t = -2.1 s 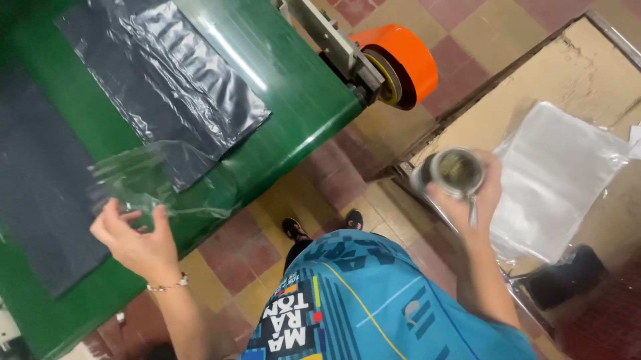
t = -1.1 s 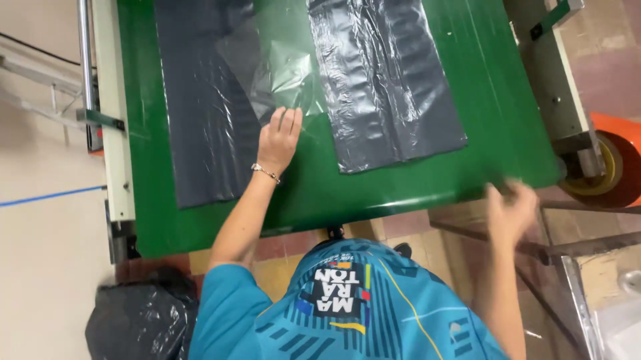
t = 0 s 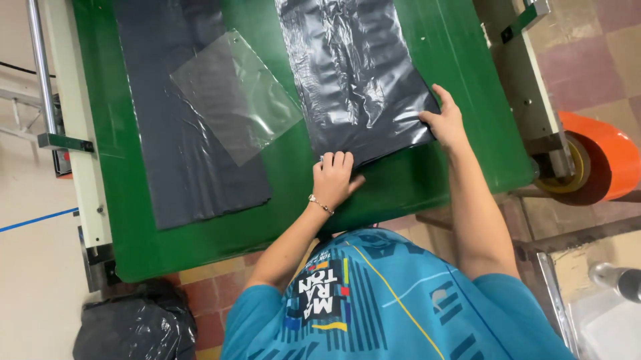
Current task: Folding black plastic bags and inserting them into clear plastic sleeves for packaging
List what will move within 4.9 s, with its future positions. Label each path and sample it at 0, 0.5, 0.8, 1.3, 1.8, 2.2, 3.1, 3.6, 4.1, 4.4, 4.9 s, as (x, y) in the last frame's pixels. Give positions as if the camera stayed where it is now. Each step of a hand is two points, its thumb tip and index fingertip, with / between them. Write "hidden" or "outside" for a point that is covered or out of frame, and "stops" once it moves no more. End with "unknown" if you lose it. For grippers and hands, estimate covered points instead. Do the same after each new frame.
clear plastic sleeve: (236, 97) (236, 97) (236, 97) (236, 97) (236, 97) (236, 97) (236, 97) (236, 97) (236, 97) (236, 97) (283, 103)
black plastic bag: (356, 80) (379, 71) (372, 71) (368, 69) (380, 85) (377, 99) (378, 92) (400, 127) (409, 123) (399, 132) (399, 132)
left hand: (361, 179)/(349, 156) (367, 158)/(359, 152) (333, 84)/(327, 82) (320, 87)/(320, 85) (314, 86)/(314, 86) (303, 83)/(305, 81) (355, 142)/(353, 141) (365, 104)/(370, 116) (340, 124)/(327, 114) (259, 169)/(248, 159) (220, 213)/(210, 198)
right hand: (422, 115)/(434, 88) (482, 108)/(458, 129) (421, 42)/(427, 55) (387, 18)/(412, 2) (420, 56)/(425, 45) (438, 99)/(425, 94) (376, 141)/(374, 106) (429, 156)/(424, 151) (440, 141)/(454, 128) (299, 119)/(313, 106) (337, 101)/(346, 90)

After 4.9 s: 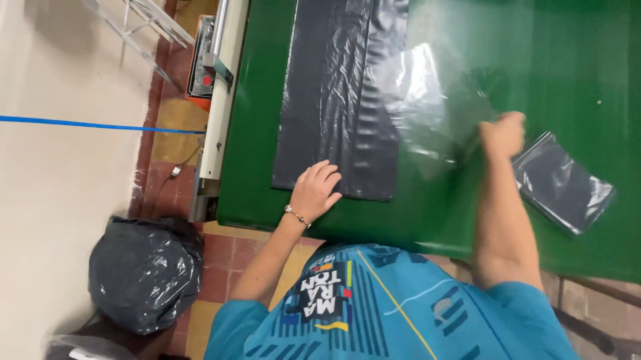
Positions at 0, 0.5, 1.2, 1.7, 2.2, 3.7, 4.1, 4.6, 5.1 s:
clear plastic sleeve: (431, 110) (462, 120) stops
black plastic bag: (343, 95) (343, 95) (342, 79) (344, 95) (347, 109) (337, 138) (344, 152) (355, 169) (413, 195)
left hand: (339, 196)/(338, 178) (352, 199)/(345, 174) (285, 171)/(291, 167) (283, 130)/(279, 130) (292, 97)/(290, 94) (324, 153)/(311, 118) (331, 206)/(324, 205) (333, 151)/(321, 150) (403, 193)/(402, 187)
right hand: (485, 128)/(500, 121) (392, 168)/(404, 167) (378, 155)/(395, 130) (427, 145)/(407, 159) (382, 39)/(397, 14) (363, 134)/(371, 105) (328, 208)/(319, 185) (380, 183)/(374, 194) (429, 199)/(441, 190)

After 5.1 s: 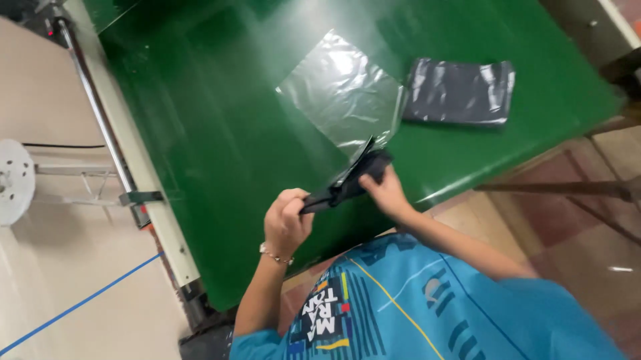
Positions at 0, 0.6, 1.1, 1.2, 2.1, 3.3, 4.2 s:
clear plastic sleeve: (343, 94) (343, 94) (343, 94) (343, 94) (342, 86) (340, 88) (410, 141)
black plastic bag: (459, 92) (459, 92) (493, 105) (509, 104) hidden hidden hidden
black plastic bag: (349, 182) (456, 94) (495, 98) (509, 97) (405, 170) (388, 149) (416, 156)
left hand: (311, 200)/(303, 197) (422, 87)/(406, 80) (479, 88)/(474, 71) (502, 96)/(499, 76) (380, 120)/(378, 125) (360, 144)/(351, 147) (369, 169)/(369, 167)
right hand: (363, 176)/(371, 161) (480, 81)/(501, 76) (496, 97)/(513, 43) (509, 104)/(500, 72) (422, 163)/(422, 160) (405, 116)/(413, 115) (462, 127)/(464, 140)

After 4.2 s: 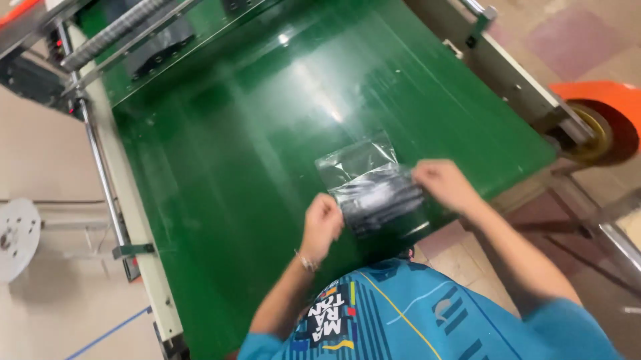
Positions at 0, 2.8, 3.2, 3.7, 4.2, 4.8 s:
clear plastic sleeve: (371, 187) (417, 171) (418, 173) (409, 182) (401, 175) (397, 183)
black plastic bag: (377, 200) (403, 168) (402, 163) (396, 168) (389, 163) (385, 171)
small white paper label: hidden hidden (452, 250) (415, 227) (399, 174) (383, 163)
left hand: (337, 213)/(336, 211) (404, 223)/(404, 222) (415, 218)/(409, 219) (410, 201)/(409, 204) (416, 220)/(413, 221) (416, 230)/(412, 231)

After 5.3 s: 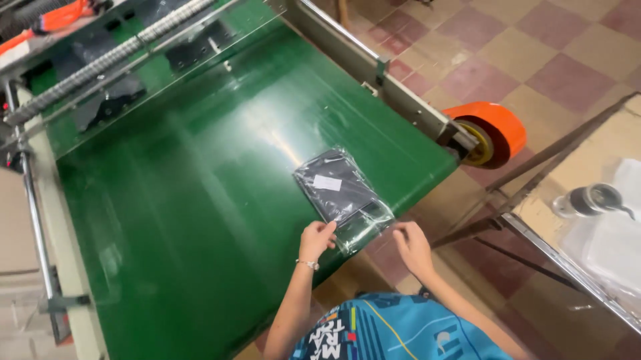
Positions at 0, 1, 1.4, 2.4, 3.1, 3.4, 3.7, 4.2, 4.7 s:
metal mate cup with straw: (588, 201) (588, 201) (588, 201) (583, 201) (513, 228) (467, 296) (491, 306) (558, 306) (597, 307)
clear plastic sleeve: (343, 198) outside outside hidden hidden hidden hidden hidden hidden
black plastic bag: (335, 187) outside outside hidden hidden hidden hidden hidden hidden
small white paper label: (327, 183) outside outside hidden hidden hidden hidden hidden hidden
left hand: (335, 224)/(329, 230) outside outside (470, 318)/(468, 318) (376, 272)/(373, 278) (358, 282)/(357, 288) (357, 275)/(356, 282) (382, 263)/(381, 270) (398, 259)/(395, 271)
right hand: (392, 233)/(393, 226) outside outside (565, 206)/(611, 194) (498, 248)/(523, 208) (464, 336)/(460, 266) (487, 345)/(478, 271) (560, 344)/(545, 268) outside/(580, 270)

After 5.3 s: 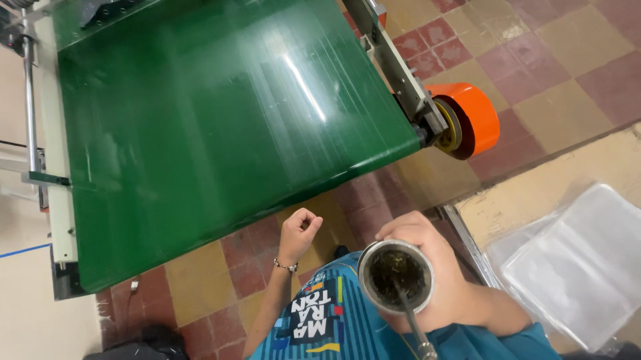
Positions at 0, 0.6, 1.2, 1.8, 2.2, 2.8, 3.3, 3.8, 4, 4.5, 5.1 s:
metal mate cup with straw: (396, 276) (400, 269) (401, 269) (518, 227) (533, 207) stops
clear plastic sleeve: (579, 262) (579, 262) (579, 262) (579, 262) (579, 262) (579, 262) (584, 265) (616, 290) outside (510, 248) (246, 234)
left hand: (320, 218)/(313, 228) (323, 215)/(317, 224) (323, 209)/(318, 218) (378, 213)/(370, 217) (434, 255)/(422, 250) (508, 292)/(517, 284) (545, 284)/(537, 276) outside outside (477, 279)/(471, 271) (270, 256)/(265, 263)
right hand: (380, 311)/(388, 247) (383, 301)/(395, 238) (392, 319)/(396, 237) (468, 238)/(526, 210) (504, 209)/(543, 199) (541, 313)/(554, 307) (557, 306)/(561, 307) (640, 313)/outside outside (497, 303)/(502, 291) (285, 264)/(292, 259)

